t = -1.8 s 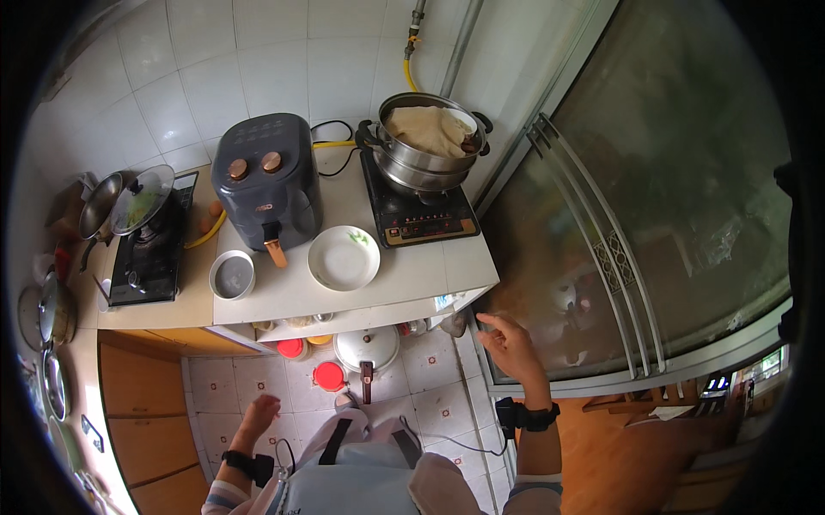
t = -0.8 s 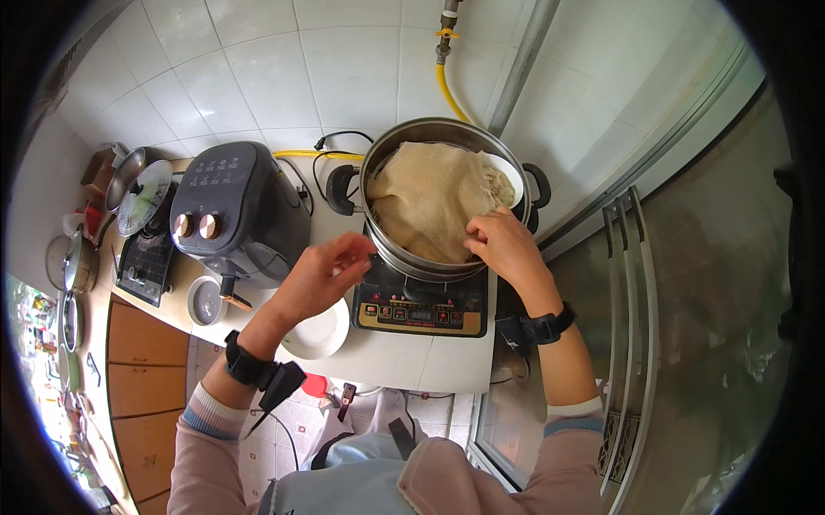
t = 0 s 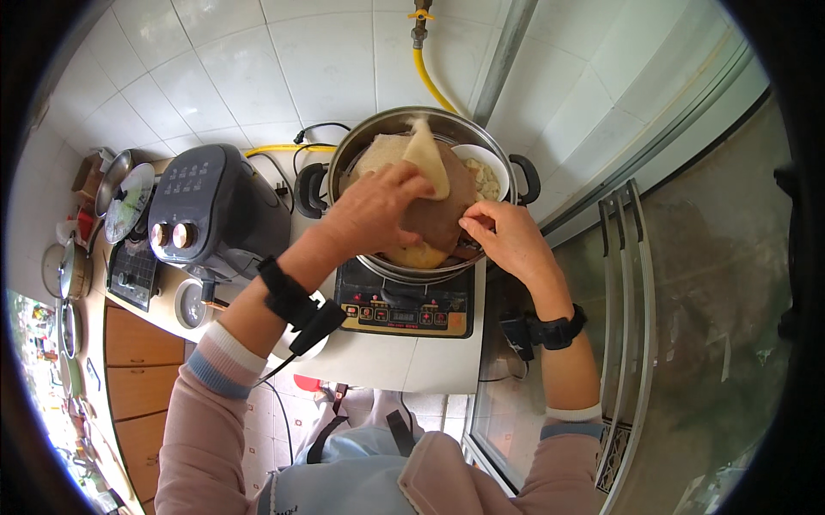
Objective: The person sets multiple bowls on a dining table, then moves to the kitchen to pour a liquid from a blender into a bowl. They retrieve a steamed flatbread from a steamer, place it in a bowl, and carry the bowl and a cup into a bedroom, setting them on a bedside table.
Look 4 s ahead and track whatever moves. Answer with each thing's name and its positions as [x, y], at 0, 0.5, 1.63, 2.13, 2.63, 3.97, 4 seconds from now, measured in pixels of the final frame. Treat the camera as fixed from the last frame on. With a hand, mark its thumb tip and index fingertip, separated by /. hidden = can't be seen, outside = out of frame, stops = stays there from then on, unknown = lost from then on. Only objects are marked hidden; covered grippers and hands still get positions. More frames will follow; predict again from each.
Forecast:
beige steamer cloth: [419, 178] [422, 171] [422, 166] [415, 161] [409, 155] [413, 181] [413, 180]
round sesame flatbread: [418, 254] [418, 254] [416, 242] [417, 239] [407, 229] [527, 220] [527, 222]
left hand: [412, 220]/[420, 189] [409, 208]/[412, 162] [415, 221]/[428, 175] [413, 219]/[428, 164] [395, 196]/[417, 145] [417, 180]/[404, 137] [415, 173]/[400, 132]
right hand: [467, 223]/[472, 222] [473, 224]/[472, 221] [460, 229]/[461, 224] [441, 226]/[458, 222] [431, 219]/[444, 221] [570, 217]/[560, 204] [570, 218]/[560, 204]

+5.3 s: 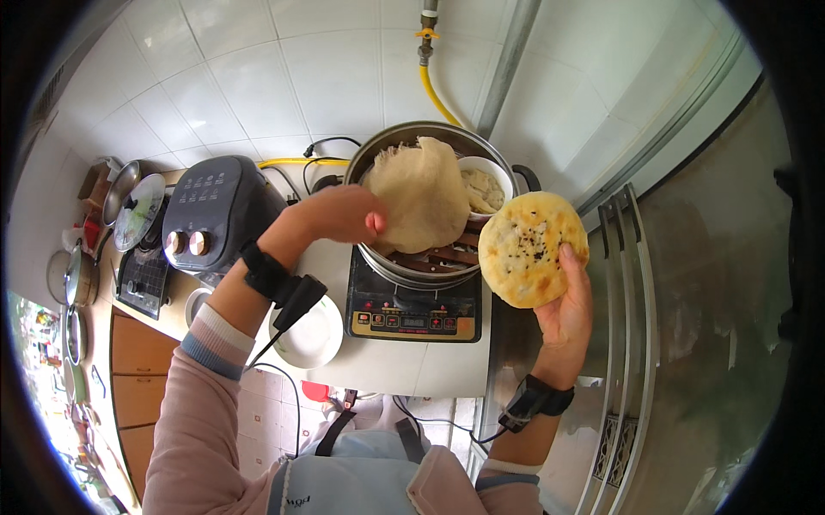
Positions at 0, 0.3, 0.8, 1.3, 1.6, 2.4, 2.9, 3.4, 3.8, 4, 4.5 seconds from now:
round sesame flatbread: [532, 248] [498, 260] [340, 335] [328, 326] [312, 329] stops
glass lid with black knob: [139, 211] [139, 211] [139, 211] [139, 211] [139, 211] [153, 208] [129, 185] [322, 175] [430, 184] [430, 185] [436, 191]
left hand: [372, 230]/[372, 231] [380, 217]/[379, 219] [260, 316]/[273, 310] [206, 364]/[208, 353] [135, 278]/[128, 267] [146, 197]/[140, 190] [114, 171]/[110, 161] [306, 138]/[302, 116] [438, 164]/[431, 139] [440, 167]/[434, 144] [448, 184]/[443, 136]
right hand: [567, 248]/[554, 230] [533, 257]/[521, 237] [346, 326]/[346, 314] [322, 325]/[349, 298] [315, 338]/[332, 302] [303, 424]/[315, 412] [318, 408]/[325, 394] [389, 428]/[396, 412] [427, 450]/[435, 436] [431, 451]/[439, 438] [430, 438]/[435, 424]

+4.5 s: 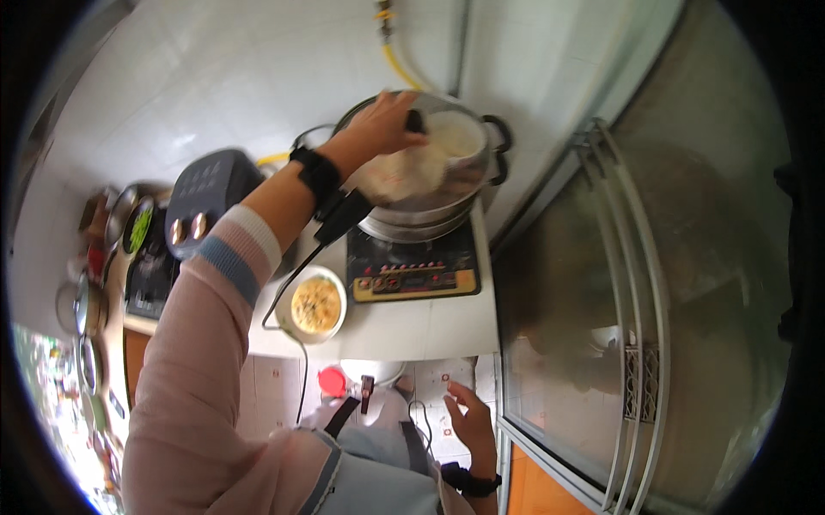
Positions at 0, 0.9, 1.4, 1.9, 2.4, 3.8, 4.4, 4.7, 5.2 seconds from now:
round sesame flatbread: [316, 305] [316, 317] [228, 390] [181, 417] [190, 440] outside outside hidden hidden
wide white bowl with green pattern: [312, 305] [311, 319] [223, 392] [178, 420] [187, 443] outside outside hidden hidden
small white bowl of grey liquid: [211, 309] [211, 309] [211, 309] [211, 309] [215, 307] outside outside hidden hidden
left hand: [422, 140]/[411, 98] [304, 355]/[309, 344] [242, 415]/[243, 396] [196, 450]/[197, 439] [212, 476]/[212, 467] outside outside outside outside
right hand: [446, 399]/[450, 385] [352, 339]/[361, 318] [275, 405]/[284, 384] [237, 321]/[256, 307] [242, 316]/[251, 299] outside outside outside unknown

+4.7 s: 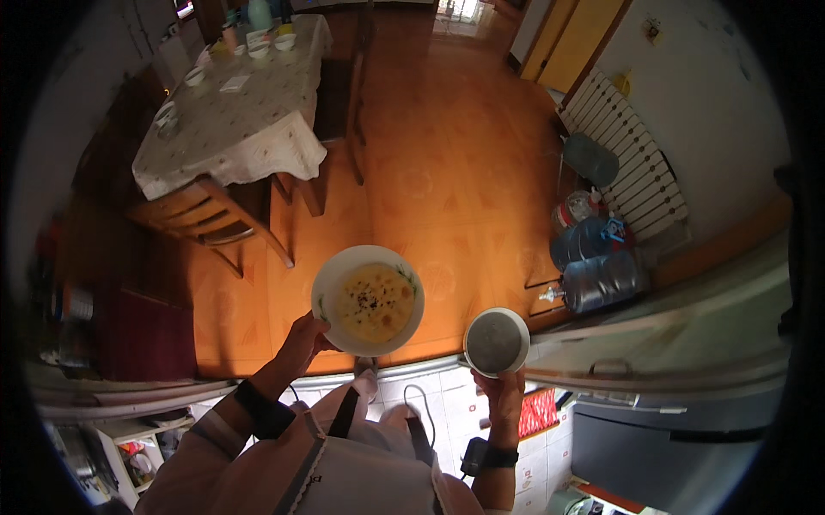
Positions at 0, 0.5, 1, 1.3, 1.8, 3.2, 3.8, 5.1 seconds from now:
round sesame flatbread: [375, 301] [396, 142] [405, 72] [405, 44] [388, 19] outside [289, 0] outside
wide white bowl with green pattern: [367, 300] [390, 141] [401, 71] [400, 44] [385, 19] outside [288, 1] outside
small white bowl of grey liquid: [496, 342] [489, 139] [464, 46] [450, 27] [421, 3] outside outside outside
left hand: [328, 324]/[342, 313] [361, 154]/[370, 155] [382, 76]/[385, 78] [388, 45]/[389, 49] [378, 18]/[378, 23] outside/[320, 2] outside/[287, 2] outside/[275, 1]
right hand: [506, 368]/[511, 348] [499, 169]/[501, 161] [477, 63]/[477, 64] [460, 42]/[461, 43] [431, 13]/[431, 15] outside outside outside

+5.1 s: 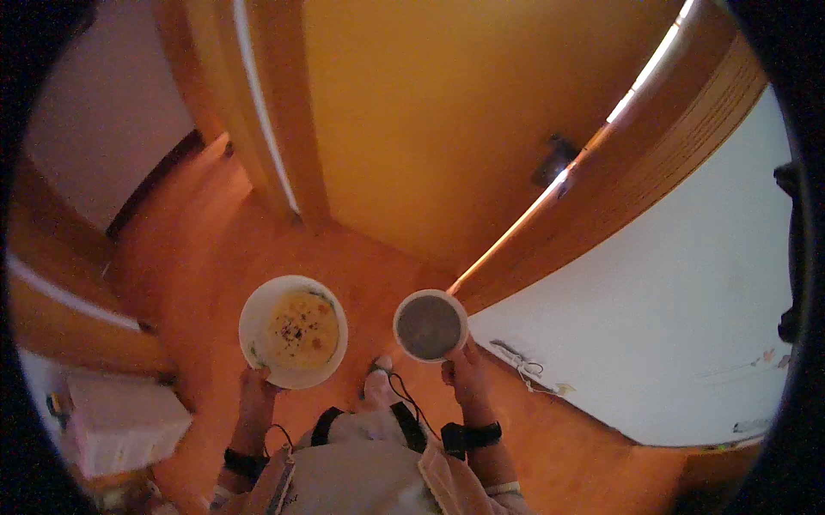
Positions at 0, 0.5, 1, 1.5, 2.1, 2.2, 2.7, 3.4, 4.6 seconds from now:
round sesame flatbread: [302, 331] [298, 296] [316, 261] [355, 214] [473, 177] [487, 179] [499, 168] [508, 143] [584, 122]
wide white bowl with green pattern: [294, 331] [290, 297] [309, 258] [349, 212] [471, 172] [485, 174] [497, 163] [506, 139] [582, 119]
small white bowl of grey liquid: [431, 326] [425, 288] [431, 273] [449, 236] [504, 215] [516, 220] [528, 214] [546, 196] [597, 167]
yellow wooden door: [432, 129] [432, 129] [432, 129] [432, 129] [517, 43] [522, 44] [511, 45] [474, 32] hidden
left hand: [259, 366]/[266, 353] [260, 334]/[263, 316] [269, 271]/[279, 263] [309, 221]/[321, 217] [436, 148]/[444, 159] [454, 148]/[461, 160] [472, 136]/[478, 149] [484, 117]/[490, 129] [566, 106]/[570, 113]
right hand: [449, 345]/[449, 325] [441, 310]/[443, 299] [437, 289]/[441, 284] [456, 254]/[462, 250] [494, 223]/[502, 225] [502, 221]/[511, 226] [514, 221]/[531, 231] [538, 202]/[549, 208] [594, 168]/[599, 176]

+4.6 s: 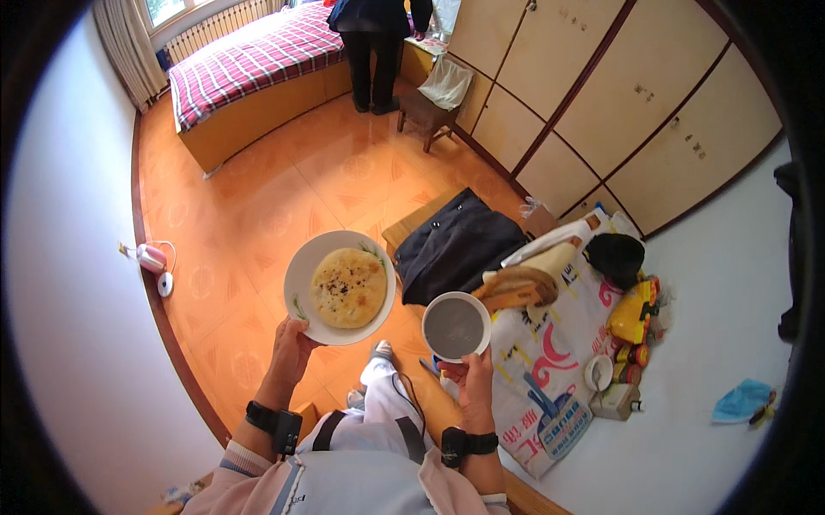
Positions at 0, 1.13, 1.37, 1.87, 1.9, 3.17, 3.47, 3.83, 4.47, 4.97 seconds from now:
round sesame flatbread: [348, 287] [347, 105] [367, 88] [392, 65] [394, 64] [381, 32] [378, 27] [385, 28] [400, 38] [415, 43]
wide white bowl with green pattern: [339, 287] [341, 103] [361, 87] [389, 64] [391, 63] [378, 32] [375, 27] [382, 27] [397, 37] [412, 42]
small white bowl of grey liquid: [456, 327] [416, 110] [427, 89] [438, 61] [439, 59] [418, 31] [419, 30] [420, 31] stops
left hand: [302, 321]/[315, 310] [311, 111]/[321, 112] [333, 92]/[342, 93] [364, 64]/[370, 67] [366, 62]/[372, 66] [366, 31]/[367, 34] [366, 26]/[367, 28] [373, 24]/[374, 26] [386, 33]/[388, 36] [401, 38]/[403, 42]
right hand: [467, 356]/[473, 333] [427, 134]/[434, 132] [438, 110]/[442, 109] [446, 77]/[449, 77] [447, 76]/[450, 76] [422, 39]/[424, 40] [422, 38]/[426, 39] [422, 38]/[426, 40] [426, 41]/[430, 43] [439, 41]/[446, 47]

